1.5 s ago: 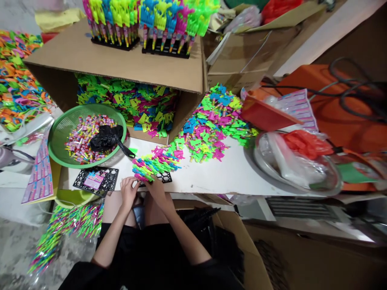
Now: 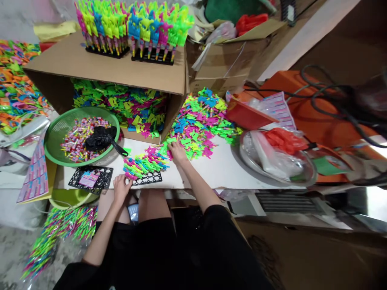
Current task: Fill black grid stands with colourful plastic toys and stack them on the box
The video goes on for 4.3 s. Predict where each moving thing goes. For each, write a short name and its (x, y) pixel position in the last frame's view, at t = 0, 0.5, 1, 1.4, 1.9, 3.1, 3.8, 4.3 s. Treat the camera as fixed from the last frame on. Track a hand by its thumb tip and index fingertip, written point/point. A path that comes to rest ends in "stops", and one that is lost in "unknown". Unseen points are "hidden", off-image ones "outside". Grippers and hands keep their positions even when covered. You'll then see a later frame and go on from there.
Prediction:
pink plastic toy: (171, 153) (194, 163) (147, 184) (145, 181) (144, 180) hidden hidden hidden
left hand: (131, 179)/(128, 179) (128, 183)/(126, 183) (124, 186)/(122, 182) (135, 183)/(138, 173) (136, 183)/(139, 173) (120, 211)/(118, 200) (147, 196)/(144, 186) (142, 198)/(143, 187)
right hand: (174, 152)/(168, 147) (183, 165)/(182, 163) (142, 183)/(140, 181) (141, 183)/(139, 178) (140, 182)/(137, 177) (170, 184)/(166, 182) (164, 161)/(160, 159) (164, 162)/(163, 161)

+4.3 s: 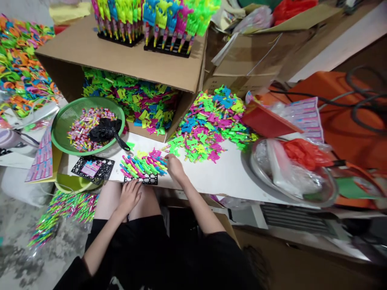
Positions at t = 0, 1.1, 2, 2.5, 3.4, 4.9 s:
pink plastic toy: (157, 154) (150, 179) (148, 176) hidden hidden hidden
right hand: (165, 160)/(164, 159) (146, 180)/(144, 177) (149, 181)/(149, 180) (139, 168)/(138, 165) (140, 171)/(137, 168) (144, 176)/(140, 173)

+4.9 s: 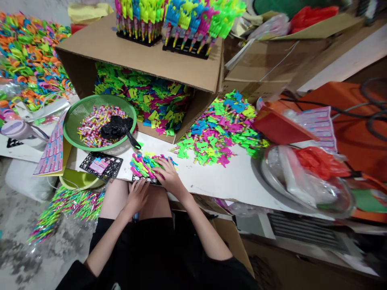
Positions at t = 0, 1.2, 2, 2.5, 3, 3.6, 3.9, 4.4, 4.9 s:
green plastic toy: hidden (184, 164) (170, 180) (166, 175) (164, 174) hidden hidden hidden hidden
green plastic toy: hidden hidden hidden hidden hidden (182, 143) (182, 144) (190, 170) (178, 178)
right hand: (155, 173)/(151, 171) (187, 171)/(187, 169) (163, 180)/(161, 178) (162, 178)/(160, 177) (159, 176)/(157, 176) (175, 154)/(173, 151) (173, 149)/(172, 149) (186, 175)/(188, 176) (169, 177)/(166, 177)

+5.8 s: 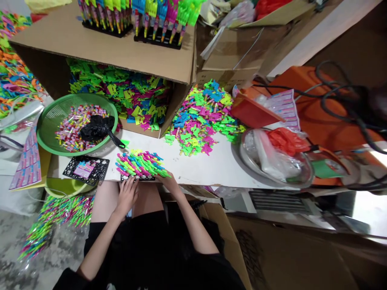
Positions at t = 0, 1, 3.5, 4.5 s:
right hand: (155, 174)/(154, 173) (153, 174)/(152, 175) (140, 165)/(139, 159) (139, 167)/(136, 167)

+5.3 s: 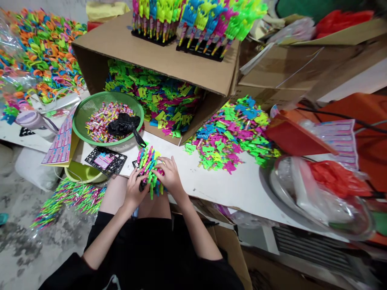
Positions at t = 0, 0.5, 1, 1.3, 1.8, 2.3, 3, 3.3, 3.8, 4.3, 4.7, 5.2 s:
black grid stand with toys: (151, 170) (150, 171) (152, 171) (152, 172) (161, 170) (168, 169) (168, 169) (168, 169) (161, 166) stops
yellow plastic toy: (156, 155) (156, 155) (158, 155) (158, 155) (209, 166) (158, 179) (156, 174) (154, 173) (148, 169) stops
bunch of colourful plastic toys: hidden hidden hidden hidden hidden hidden hidden hidden (222, 146) (219, 147) (198, 157) (197, 161)
left hand: (148, 183)/(148, 177) (148, 184)/(149, 178) (144, 183)/(145, 177) (141, 188)/(141, 178) (162, 192)/(162, 181) (144, 180)/(144, 175) (149, 177)/(149, 175) (148, 177)/(148, 175) (150, 173)/(148, 172) (149, 172)/(146, 170) (150, 171)/(146, 170) (146, 171)/(144, 171)
right hand: (154, 169)/(154, 169) (153, 168)/(152, 169) (164, 159)/(162, 157) (160, 158)/(160, 159) (190, 163)/(187, 163) (151, 177)/(150, 174) (151, 175)/(150, 174) (150, 175)/(151, 175) (178, 177)/(174, 175) (232, 142)/(236, 141) (207, 158)/(211, 156) (215, 161)/(214, 162)

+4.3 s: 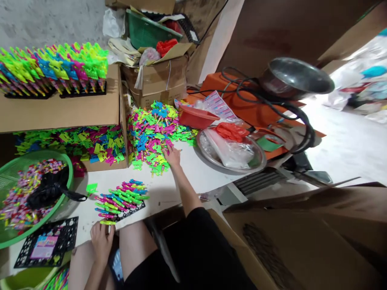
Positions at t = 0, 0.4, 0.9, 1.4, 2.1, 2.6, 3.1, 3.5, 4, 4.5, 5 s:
bunch of colourful plastic toys: (160, 158) (150, 176) (151, 181) (142, 192) stops
pink plastic toy: hidden hidden hidden (156, 188) (132, 228) (123, 225) (121, 223) (122, 220) (121, 217) hidden hidden
right hand: (165, 150)/(168, 146) (155, 174)/(157, 169) (161, 174)/(162, 175) (156, 186)/(153, 181) (119, 232)/(119, 229) (115, 230)/(114, 227) (116, 228)/(113, 229) (116, 227)/(114, 223) (116, 225)/(118, 228) (136, 222)/(136, 220) (149, 205)/(152, 208)

